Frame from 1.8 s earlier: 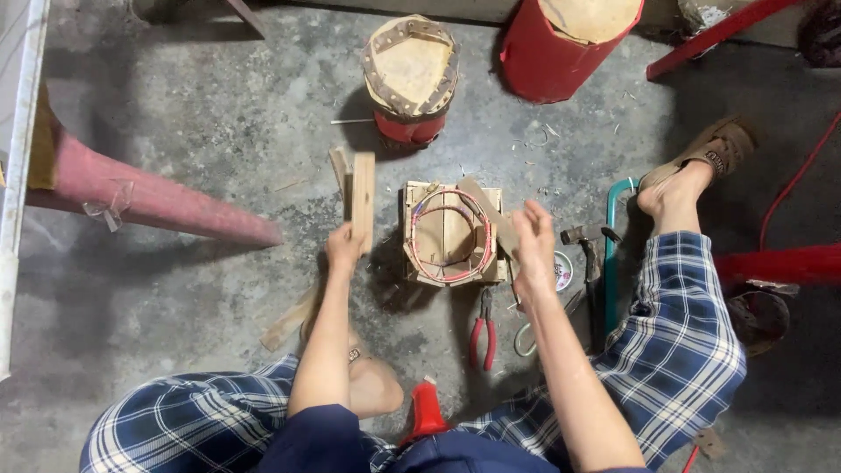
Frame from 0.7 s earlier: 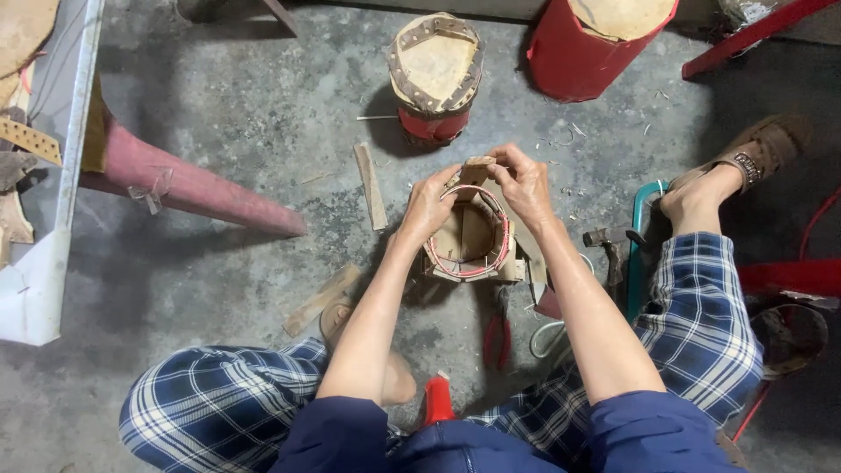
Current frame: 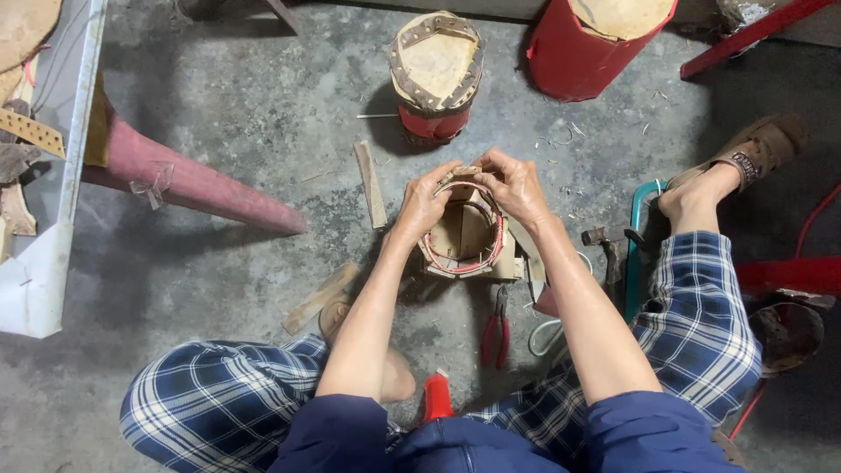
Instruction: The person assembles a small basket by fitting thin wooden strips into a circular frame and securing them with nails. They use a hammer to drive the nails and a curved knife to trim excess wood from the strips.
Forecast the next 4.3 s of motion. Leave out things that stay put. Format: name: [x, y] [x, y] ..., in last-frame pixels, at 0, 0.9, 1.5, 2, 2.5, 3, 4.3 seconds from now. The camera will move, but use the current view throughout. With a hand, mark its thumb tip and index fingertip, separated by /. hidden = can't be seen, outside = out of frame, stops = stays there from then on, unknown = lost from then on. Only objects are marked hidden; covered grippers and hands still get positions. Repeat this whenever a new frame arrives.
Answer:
dark brown wooden strip: [528, 252] [528, 252] [528, 252] [528, 252] [528, 252] [513, 208] [490, 181]
left hand: [449, 195]/[460, 163] [449, 192]/[465, 164] [447, 190]/[463, 167] [457, 187]/[466, 171] [464, 188]/[472, 177] stops
right hand: [476, 178]/[475, 168] [477, 181]/[476, 175] [467, 185]/[466, 171] [466, 185]/[464, 174] [482, 181]/[478, 174] [527, 239]/[538, 231] [503, 174]/[495, 170]

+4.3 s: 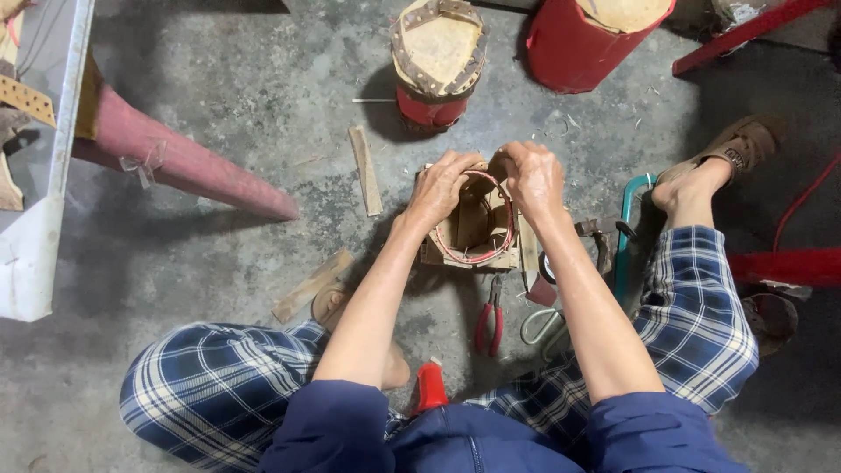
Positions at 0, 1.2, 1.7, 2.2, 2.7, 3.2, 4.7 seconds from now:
left hand: [467, 176]/[483, 159] [466, 176]/[489, 158] [477, 178]/[478, 169] [478, 178]/[485, 165] [484, 178]/[488, 165] stops
right hand: [509, 162]/[501, 158] [492, 166]/[490, 166] [488, 170]/[487, 167] [493, 169]/[490, 172] [493, 202]/[487, 169] [491, 196]/[481, 186] [499, 192]/[499, 187]

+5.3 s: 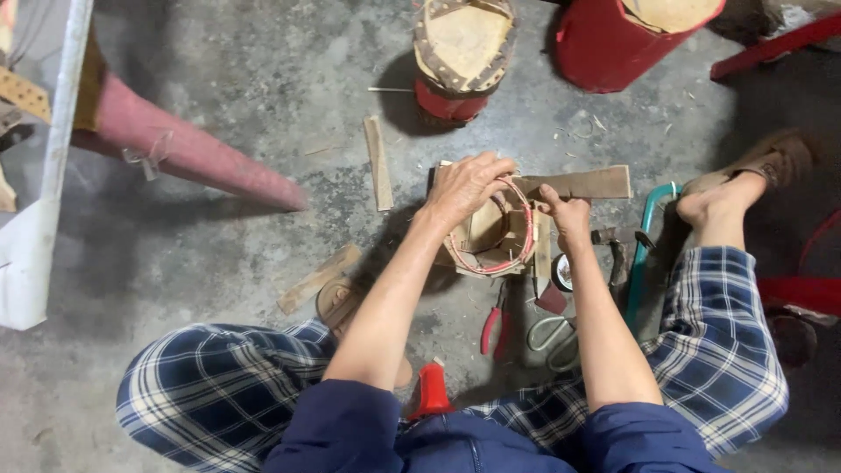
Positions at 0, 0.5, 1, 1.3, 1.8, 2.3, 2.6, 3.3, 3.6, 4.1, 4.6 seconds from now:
dark brown wooden strip: [576, 185] [579, 238] [539, 282] stops
left hand: [507, 186]/[513, 172] [505, 187]/[506, 176] [503, 188]/[504, 177] [500, 190]/[507, 177] [495, 188]/[513, 169] [487, 185]/[510, 169] [483, 182]/[508, 170] [492, 178]/[498, 174] [494, 178]/[500, 177] [502, 179]/[504, 177] [499, 170]/[505, 170]
right hand: [541, 187]/[550, 188] [547, 252]/[555, 256] [532, 286]/[546, 291] [537, 202]/[540, 192] [481, 197]/[482, 195] [485, 199]/[482, 197] [527, 163]/[525, 149] [518, 192]/[513, 156] [625, 216]/[627, 191] [777, 355]/[786, 342] [583, 267]/[581, 257]

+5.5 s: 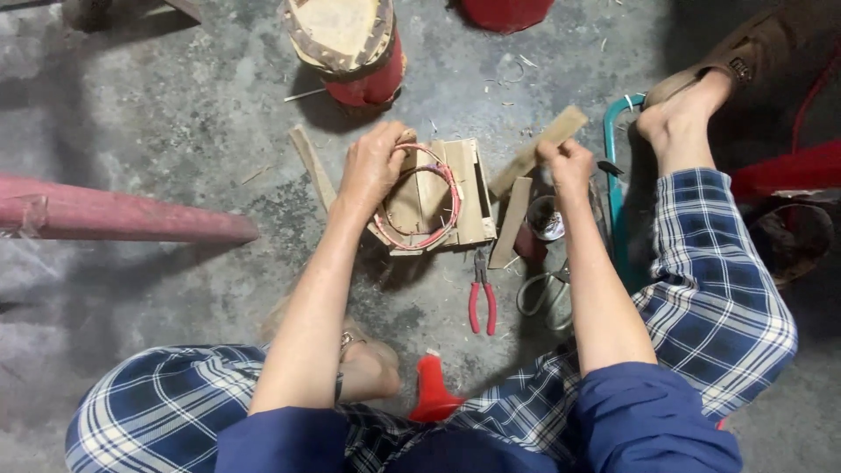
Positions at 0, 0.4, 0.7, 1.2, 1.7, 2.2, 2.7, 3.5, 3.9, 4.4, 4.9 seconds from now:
pale wooden strip with knot: hidden hidden hidden hidden hidden hidden [391, 144] [385, 138] [390, 139] [397, 140] [546, 125]
light tan wooden strip: [537, 151] [515, 135] [454, 123] [450, 114] [515, 137] [512, 155] stops
left hand: [405, 148]/[406, 147] [398, 152]/[399, 150] [400, 155]/[399, 151] [398, 153]/[401, 148] [406, 149]/[408, 142] [408, 150]/[404, 140] [299, 185]/[306, 187] [295, 296]/[270, 280] [286, 267]/[280, 257] [398, 213]/[344, 192] [378, 192]/[356, 188]
right hand: [542, 146]/[545, 146] [529, 132]/[530, 136] [456, 128]/[458, 132] [446, 119]/[449, 128] [506, 139]/[526, 122] [402, 147]/[380, 129] [398, 142]/[376, 132] [394, 140]/[373, 129] [399, 141]/[378, 131] [403, 140]/[387, 128] [572, 156]/[587, 149]

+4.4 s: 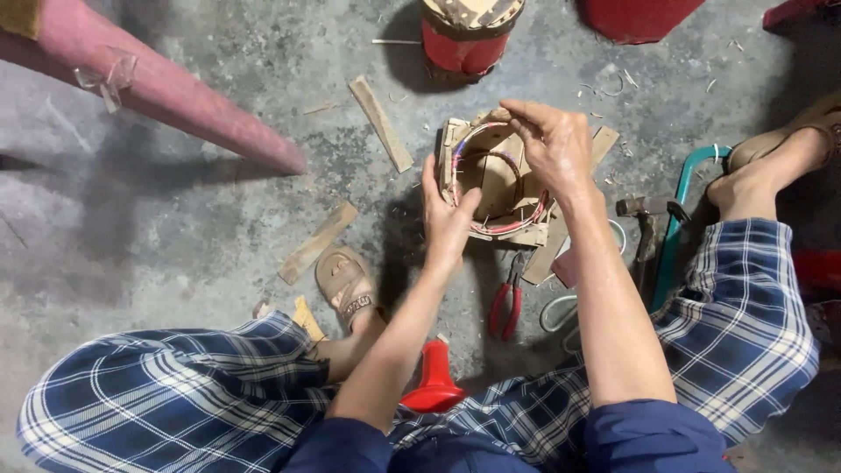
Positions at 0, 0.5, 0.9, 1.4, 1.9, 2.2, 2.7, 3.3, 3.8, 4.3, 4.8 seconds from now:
round basket frame with wooden slats: [497, 177] [492, 170] [496, 165] [496, 165] [496, 165] [496, 165] [487, 173] [373, 197] [328, 172] [389, 196] [388, 184]
pale wooden strip with knot: [501, 118] [619, 154] [601, 162] [604, 159] [629, 133] [629, 147] stops
narrow weathered wooden strip: [381, 124] [381, 124] [381, 124] [381, 124] [385, 108] [386, 108] [339, 66] [362, 98] [376, 84] [446, 51] [510, 76]
left hand: [481, 191]/[429, 154] [470, 164]/[436, 154] [397, 207]/[396, 203] [391, 190]/[388, 184] [409, 145]/[379, 143] [400, 148]/[365, 143] [365, 124]/[370, 119] [362, 156]/[365, 150] [370, 156]/[375, 150] [415, 133]/[419, 139] [459, 135]/[464, 126]
right hand: [515, 119]/[503, 101] [638, 192]/[653, 189] [604, 214]/[626, 208] [589, 205]/[623, 182] [596, 170]/[618, 156] [574, 131]/[562, 131] [525, 176]/[511, 148] [389, 188]/[386, 178] [367, 180]/[376, 165] [384, 187]/[408, 176] [613, 290]/[624, 286]

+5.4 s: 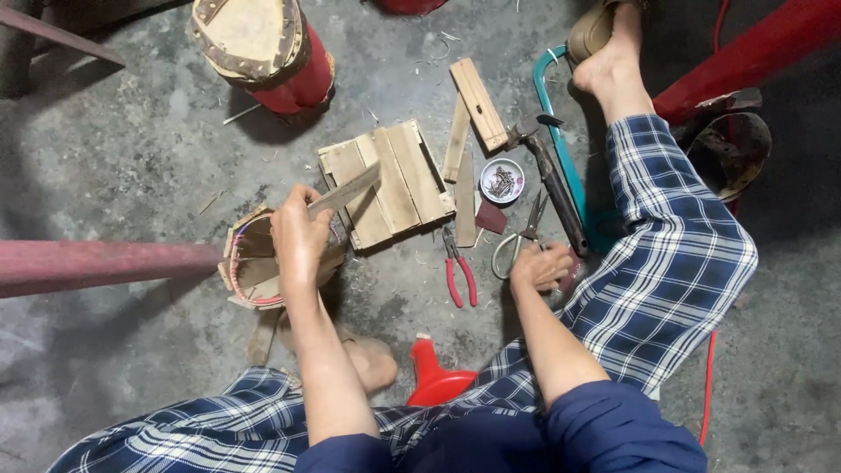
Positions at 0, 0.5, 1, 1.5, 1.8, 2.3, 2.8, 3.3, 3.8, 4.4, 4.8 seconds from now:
narrow weathered wooden strip: [339, 194] [333, 209] [331, 211] [334, 206] [334, 205] [337, 197] [347, 197] [348, 199] [357, 205] [351, 212] [349, 207]
left hand: [330, 215]/[323, 206] [322, 201]/[313, 187] [325, 197]/[289, 162] [326, 194]/[317, 170] [330, 193]/[320, 169] [326, 188]/[315, 165] [337, 190]/[332, 168] [344, 185]/[345, 179] [362, 197]/[358, 186] [352, 201]/[351, 189] [348, 203]/[348, 190]
right hand: [537, 245]/[552, 246] [504, 229]/[494, 224] [608, 309]/[605, 293] [546, 287]/[563, 293] [568, 253]/[582, 244] [565, 244]/[581, 237] [575, 245]/[582, 236] [608, 167]/[603, 159] [629, 341]/[616, 336] [576, 381]/[579, 369] [555, 310]/[563, 298]

